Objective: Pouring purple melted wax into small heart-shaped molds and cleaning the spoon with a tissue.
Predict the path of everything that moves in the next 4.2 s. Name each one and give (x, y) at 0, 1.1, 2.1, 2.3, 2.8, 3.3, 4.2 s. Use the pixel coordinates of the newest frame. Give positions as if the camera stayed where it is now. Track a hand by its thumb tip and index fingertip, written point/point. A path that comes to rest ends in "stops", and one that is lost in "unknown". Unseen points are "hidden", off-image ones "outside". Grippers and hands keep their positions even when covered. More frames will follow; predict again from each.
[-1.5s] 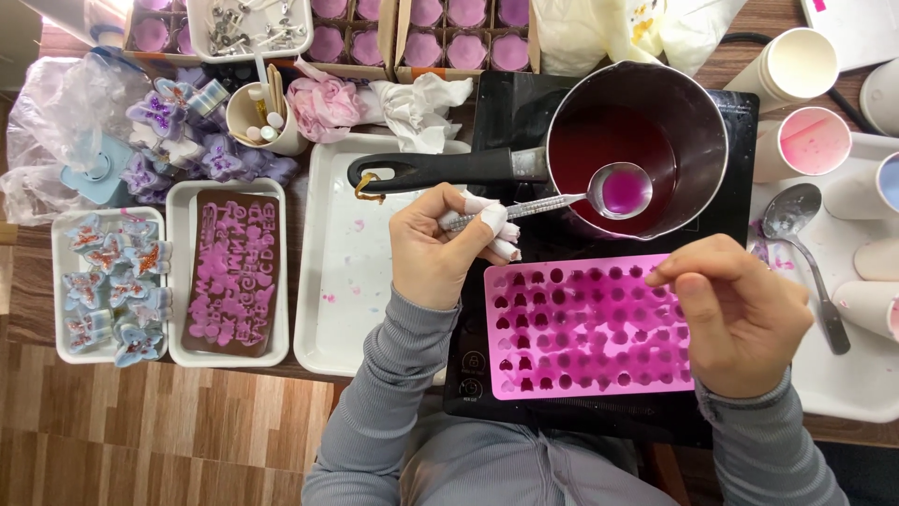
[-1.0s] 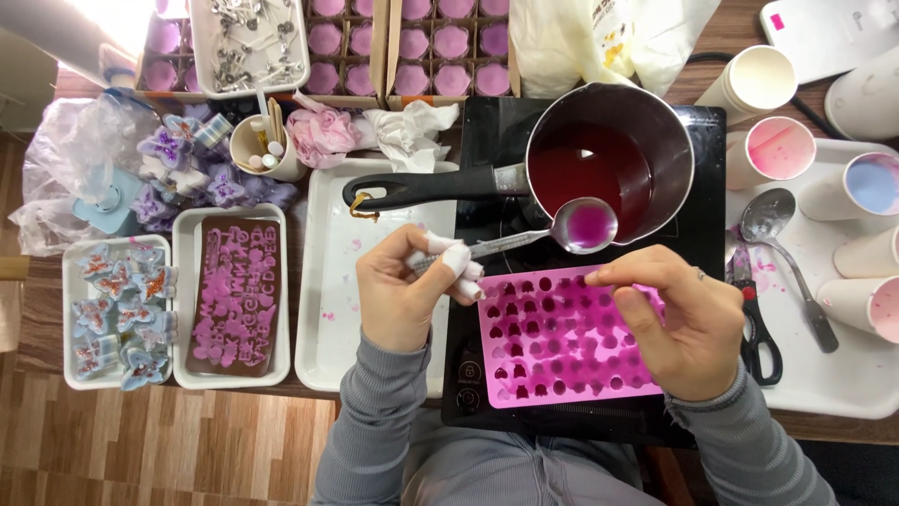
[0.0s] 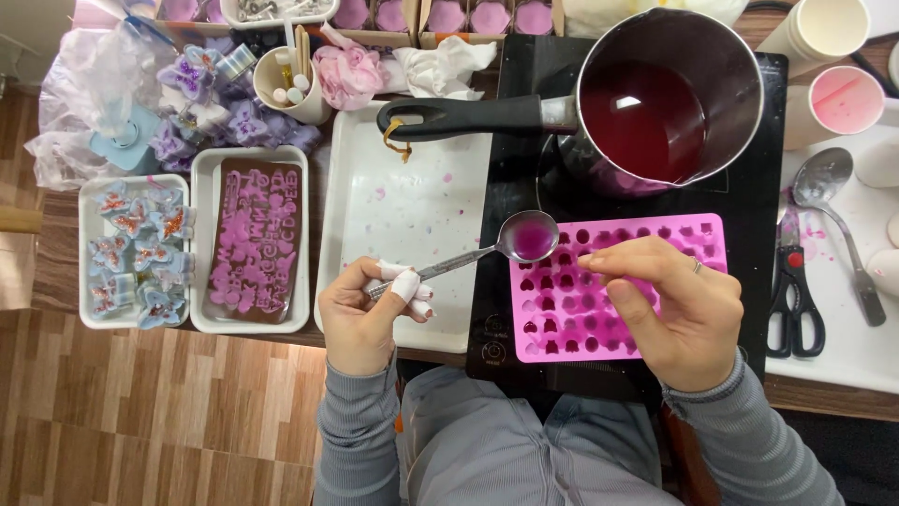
left hand: (406, 278)/(406, 277) (418, 268)/(420, 267) (423, 263)/(424, 264) (424, 263)/(425, 263) (425, 263)/(428, 263) (422, 263)/(425, 263) (419, 263)/(420, 263)
right hand: (609, 279)/(603, 261) (579, 269)/(572, 255) stops

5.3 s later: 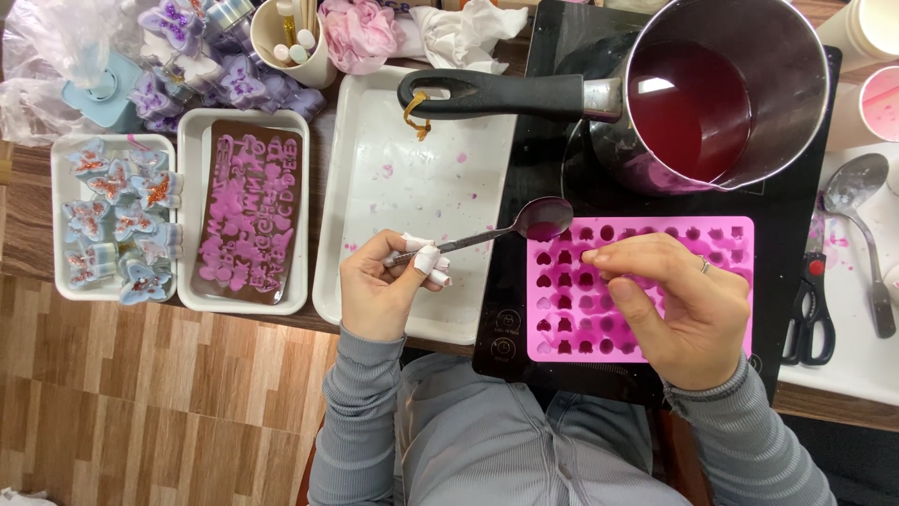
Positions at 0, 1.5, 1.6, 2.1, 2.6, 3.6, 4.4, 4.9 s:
metal spoon with patterned handle: (492, 235) (492, 235) (492, 235) (493, 235) (493, 235) (489, 256) stops
left hand: (429, 250)/(430, 250) (429, 250)/(430, 250) (429, 250)/(430, 250) (429, 250)/(430, 250) (430, 249)/(429, 249) (422, 267)/(423, 267) stops
right hand: (611, 278)/(608, 257) (615, 276)/(611, 257) (615, 276)/(611, 256) (614, 276)/(611, 257) (615, 275)/(610, 256) (638, 262)/(633, 248) stops

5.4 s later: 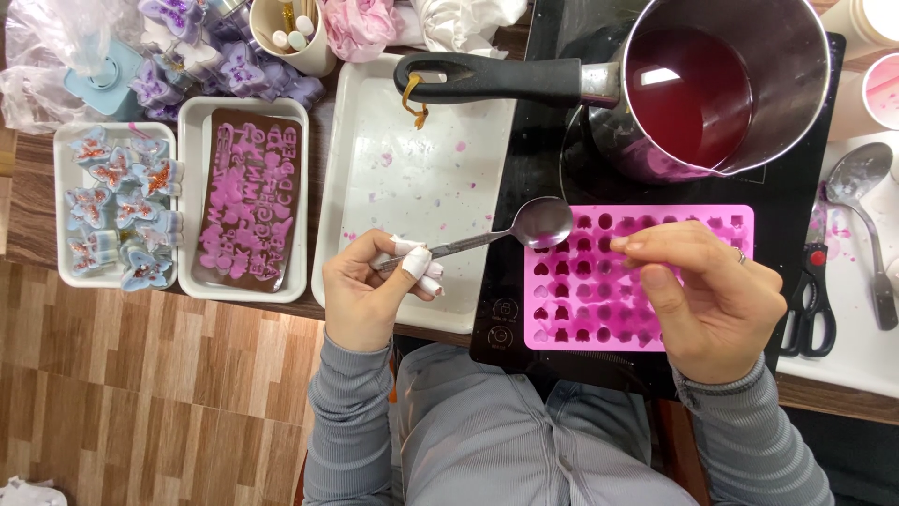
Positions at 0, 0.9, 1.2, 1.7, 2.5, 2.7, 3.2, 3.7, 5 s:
metal spoon with patterned handle: (487, 239) (622, 132) (637, 89) (675, 89) (660, 108) (657, 99) (654, 101) (642, 125) (503, 280)
left hand: (420, 252)/(418, 255) (523, 147)/(515, 153) (568, 104)/(561, 110) (649, 91)/(637, 98) (565, 116)/(563, 123) (559, 111)/(558, 118) (556, 113)/(553, 121) (534, 136)/(532, 139) (432, 286)/(432, 287)
right hand: (645, 259)/(641, 245) (806, 151)/(795, 136) (826, 112)/(822, 95) (829, 108)/(826, 92) (863, 113)/(851, 108) (855, 117)/(845, 113) (858, 124)/(847, 116) (871, 139)/(852, 138) (725, 239)/(716, 231)

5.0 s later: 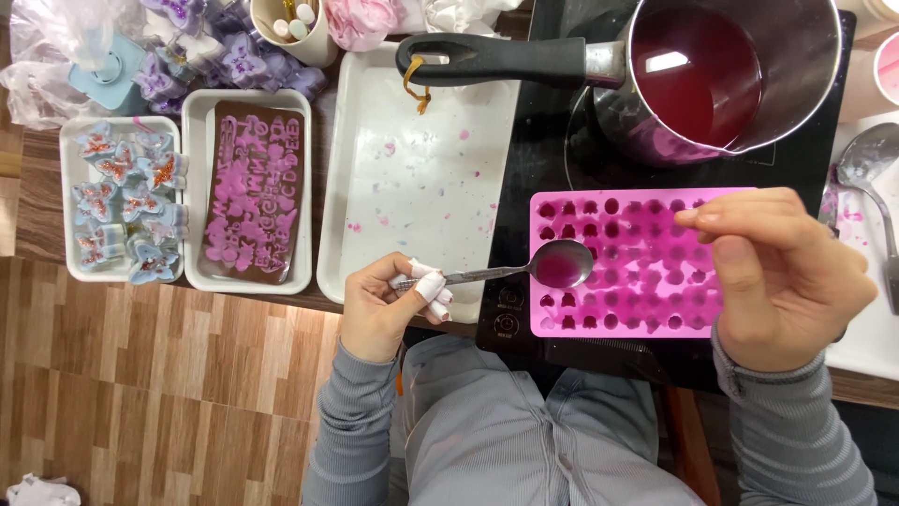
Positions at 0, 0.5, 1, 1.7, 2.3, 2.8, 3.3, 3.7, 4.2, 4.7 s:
metal spoon with patterned handle: (503, 271) (502, 270) (500, 269) (497, 269) (496, 269) (496, 268) (497, 286) (498, 298) stops
left hand: (433, 278)/(433, 279) (435, 276)/(436, 276) (436, 276)/(435, 277) (432, 275)/(431, 276) (431, 276)/(430, 277) (430, 275)/(428, 277) (429, 288)/(429, 287) (434, 296)/(433, 295) stops
right hand: (720, 224)/(711, 216) (694, 227)/(682, 222) (687, 230)/(679, 220) (689, 229)/(677, 224) (689, 230)/(679, 224) (691, 230)/(680, 224) (690, 229)/(679, 223) (688, 229)/(677, 222) (688, 232)/(677, 225) (566, 301)/(560, 277)

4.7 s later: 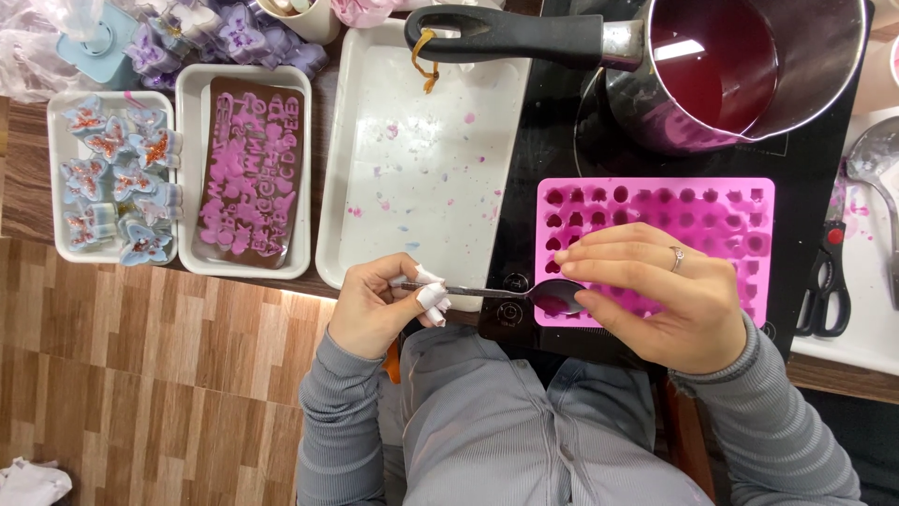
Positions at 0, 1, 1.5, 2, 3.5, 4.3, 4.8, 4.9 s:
metal spoon with patterned handle: (501, 294) (504, 299) (505, 299) (506, 299) (634, 79) (651, 85) (676, 66) (676, 66)
left hand: (434, 287)/(433, 287) (434, 293)/(426, 294) (436, 293)/(428, 295) (436, 292)/(428, 294) (558, 71)/(547, 78) (646, 58)/(618, 73) (633, 90)/(615, 98) (652, 105)/(636, 107)
right hand: (578, 289)/(573, 264) (580, 298)/(576, 276) (584, 294)/(583, 271) (587, 293)/(586, 270) (883, 125)/(886, 107) (859, 136)/(858, 126) (830, 164)/(832, 141) (809, 169)/(814, 142)

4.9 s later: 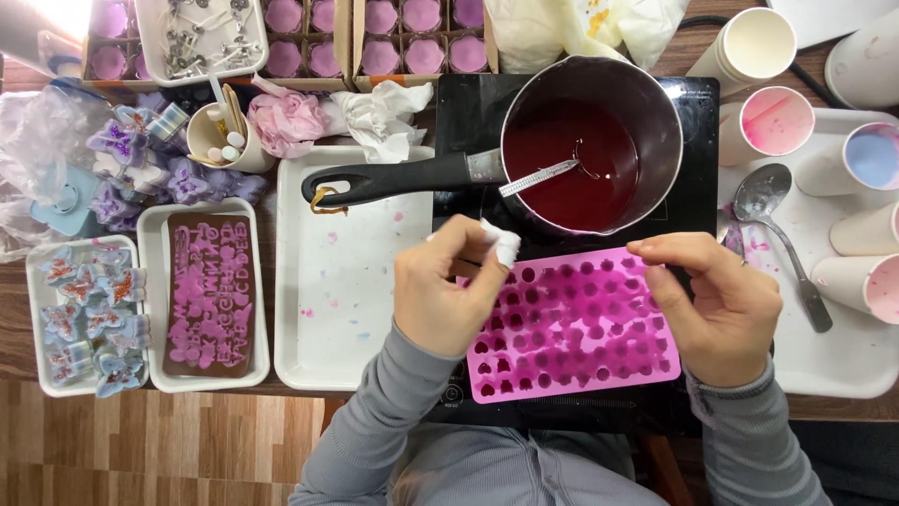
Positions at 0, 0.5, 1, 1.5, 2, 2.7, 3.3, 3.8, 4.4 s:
left hand: (509, 243)/(501, 243) (495, 305)/(482, 285) (457, 334)/(449, 315) (460, 332)/(450, 312) (458, 329)/(452, 308) (457, 326)/(457, 309) (460, 330)/(462, 322) (458, 334)/(460, 327) (439, 337)/(443, 327)
right hand: (653, 268)/(649, 248) (645, 281)/(650, 249) (669, 295)/(678, 270) (669, 293)/(674, 268) (672, 294)/(674, 267) (670, 300)/(672, 267) (670, 299)/(670, 272) (673, 300)/(673, 271) (657, 301)/(655, 277)

